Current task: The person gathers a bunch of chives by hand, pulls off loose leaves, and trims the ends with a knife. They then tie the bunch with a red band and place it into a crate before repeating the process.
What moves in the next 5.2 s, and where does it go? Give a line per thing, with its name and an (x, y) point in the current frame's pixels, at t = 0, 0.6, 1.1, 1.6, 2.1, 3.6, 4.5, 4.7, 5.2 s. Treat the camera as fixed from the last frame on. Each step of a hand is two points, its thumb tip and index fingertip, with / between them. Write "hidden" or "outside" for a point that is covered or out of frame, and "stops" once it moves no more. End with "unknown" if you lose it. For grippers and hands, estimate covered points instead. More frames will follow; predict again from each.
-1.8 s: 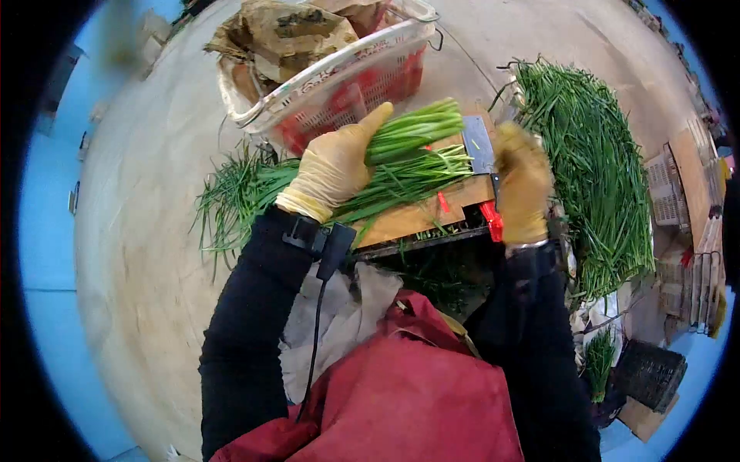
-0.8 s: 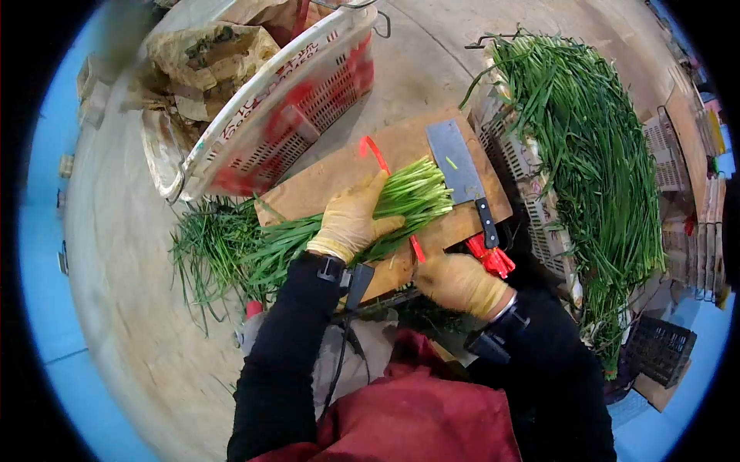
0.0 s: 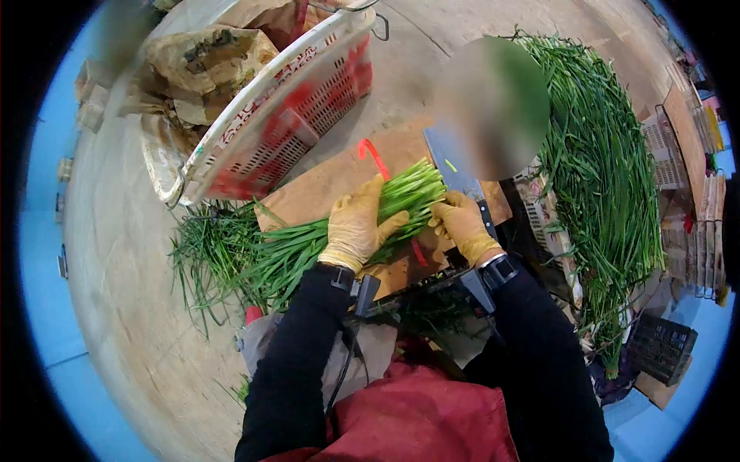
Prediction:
trimmed chive bunch: (353, 225) (369, 221) (355, 225) stops
large handful of untrimmed chives: hidden hidden (623, 258) (617, 250) (613, 227) (626, 209) (704, 285) (706, 282) (696, 288)
left hand: (400, 217)/(377, 176) (397, 241)/(399, 181) (403, 242)/(397, 175) (429, 245)/(429, 188) (467, 260)/(474, 205) (515, 289)/(531, 235) (616, 324)/(623, 266) (632, 329)/(635, 273) (632, 297)/(625, 296)
right hand: (433, 204)/(431, 204) (460, 190)/(458, 184) (629, 292)/(633, 280) (601, 278)/(620, 256) (593, 255)/(613, 241) (613, 241)/(619, 229) (677, 286)/(685, 269) (683, 283)/(690, 272) (674, 288)/(682, 277)

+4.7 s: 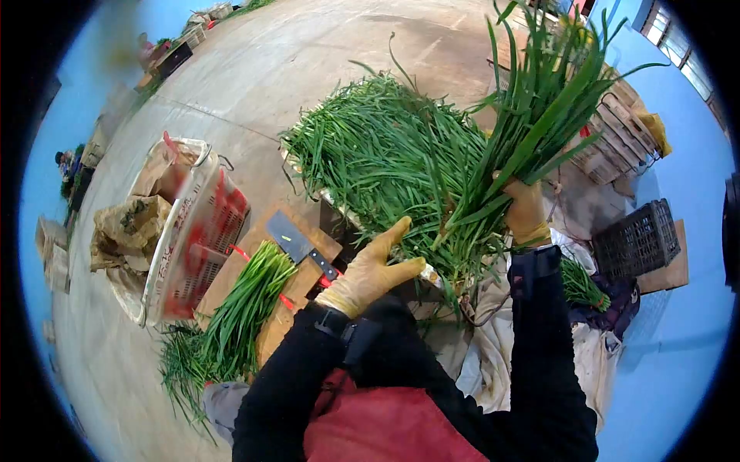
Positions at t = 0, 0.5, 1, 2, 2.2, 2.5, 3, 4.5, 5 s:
large handful of untrimmed chives: (520, 156) (516, 172) (529, 189) (432, 190) (423, 192) (418, 201) (422, 197) (417, 227) (415, 225)
left hand: (421, 264)/(405, 222) (420, 240)/(423, 244) (436, 316)/(423, 298) (396, 216)/(384, 186) (341, 179)/(332, 172) (305, 149)/(325, 149) (368, 135)/(383, 141) (313, 209)/(326, 199) (303, 203)/(317, 193)
right hand: (499, 184)/(494, 168) (493, 196)/(497, 180) (542, 192)/(523, 185) (427, 235)/(421, 213) (420, 239)/(416, 216) (415, 239)/(412, 214) (421, 229)/(422, 206) (432, 214)/(439, 191) (432, 213)/(439, 191)

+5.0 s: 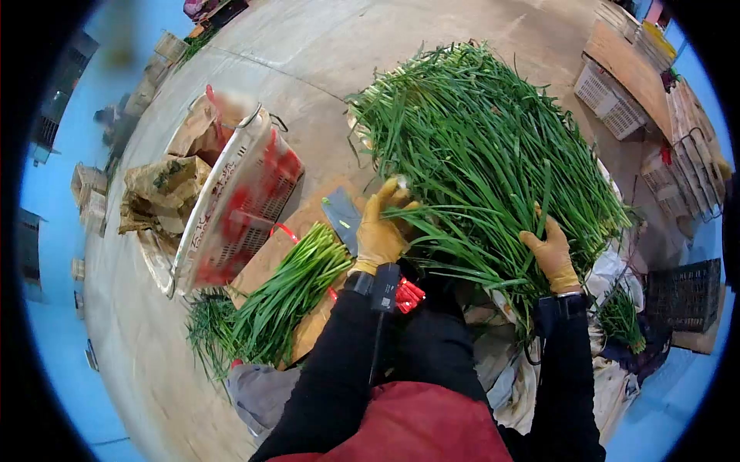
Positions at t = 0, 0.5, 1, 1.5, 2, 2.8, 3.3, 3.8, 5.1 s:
large handful of untrimmed chives: (497, 237) (492, 239) (495, 244) (527, 268) stops
thin bunch of long chives: hidden hidden (431, 234) (527, 210) (628, 237) (89, 402) outside (188, 404) (205, 425)
left hand: (373, 196)/(392, 184) (400, 203)/(411, 207) (393, 200)/(401, 203) (523, 136)/(514, 145) unknown
right hand: (524, 234)/(535, 207) (524, 234)/(534, 209) (531, 233)/(543, 207) (577, 285)/(591, 261) (519, 293)/(559, 249) (537, 288)/(556, 251) (248, 458)/(195, 427) (246, 416)/(246, 398) (244, 430)/(243, 413)

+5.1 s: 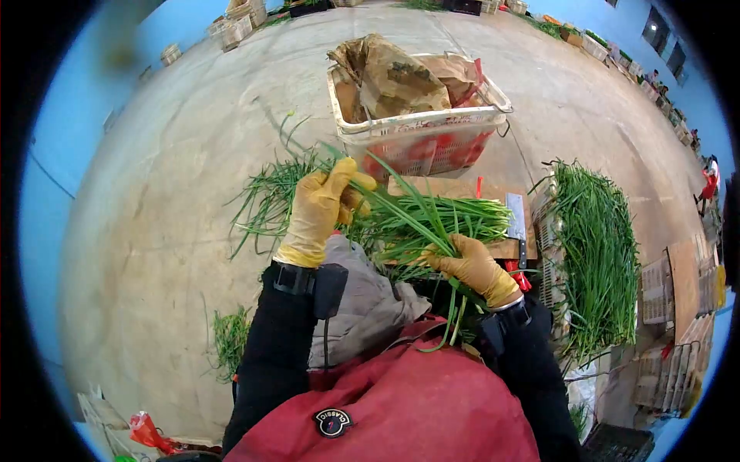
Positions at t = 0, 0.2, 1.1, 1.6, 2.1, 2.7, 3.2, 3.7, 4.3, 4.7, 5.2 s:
thin bunch of long chives: (422, 225) (410, 227) (528, 189) (537, 182) (448, 188) (350, 202) (273, 180) hidden hidden hidden hidden
chive flower stalks: (303, 156) (284, 162) (265, 230) (232, 251) (317, 221) (257, 253) (198, 286) (206, 332) hidden hidden hidden
left hand: (348, 161)/(364, 186) (316, 161)/(339, 175) (270, 223)/(293, 215) (215, 234)/(231, 218) (319, 211)/(348, 205) (254, 232)/(272, 221) (187, 274)/(191, 257) (189, 326)/(193, 313) (200, 360)/(206, 359) (227, 305)/(224, 302) (377, 177)/(385, 174)
right hand: (429, 262)/(430, 251) (423, 261)/(416, 249) (571, 173)/(545, 153) (580, 173)/(560, 152) (494, 174)/(478, 165) (374, 170)/(368, 170) (275, 144)/(277, 132) (307, 192)/(302, 181) (401, 230)/(396, 225) (484, 250)/(481, 244) (608, 320)/(611, 317)

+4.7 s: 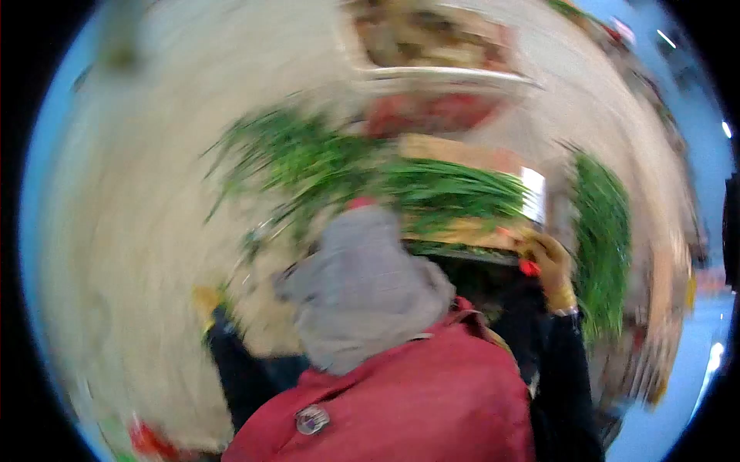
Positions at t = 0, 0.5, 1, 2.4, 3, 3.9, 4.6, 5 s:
large handful of untrimmed chives: hidden (600, 298) (592, 295) (592, 277) (620, 304) (540, 227) (483, 233) (511, 245)
left hand: (207, 282)/(203, 278) (438, 146)/(440, 142) (540, 226)/(534, 220) (554, 254)/(547, 253) (585, 271)/(575, 270) (601, 258)/(587, 228) (544, 269)/(538, 250) (550, 287)/(544, 280)
right hand: (533, 244)/(528, 236) (609, 314)/(611, 310) (576, 317)/(604, 307) (586, 287)/(596, 284) (617, 308)/(612, 296) (536, 319)/(530, 293) (499, 329)/(491, 287) (566, 286)/(567, 253)

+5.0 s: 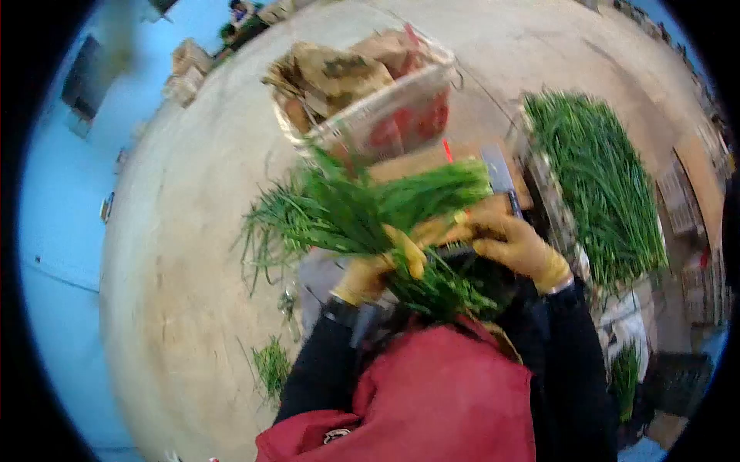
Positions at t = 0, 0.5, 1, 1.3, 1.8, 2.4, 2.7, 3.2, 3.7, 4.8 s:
large handful of untrimmed chives: (376, 237) (345, 266) (332, 307) (314, 308) (296, 311) (298, 319) (302, 322) (312, 313) (304, 325) (302, 332)
left hand: (403, 260)/(412, 255) (283, 223)/(302, 223) (272, 290)/(279, 289) (260, 302)/(265, 290) (255, 320)/(262, 295) (260, 321)/(264, 307) (258, 317)/(270, 316) (259, 314)/(266, 309) (247, 323)/(259, 335) (246, 326)/(259, 338)
right hand: (476, 251)/(460, 216) (442, 310)/(427, 295) (462, 284)/(463, 290) (476, 292)/(467, 267) (375, 305)/(361, 293) (369, 301)/(370, 296) (373, 316)/(371, 305) (456, 291)/(455, 288) (391, 282)/(397, 282) (373, 286)/(379, 291)

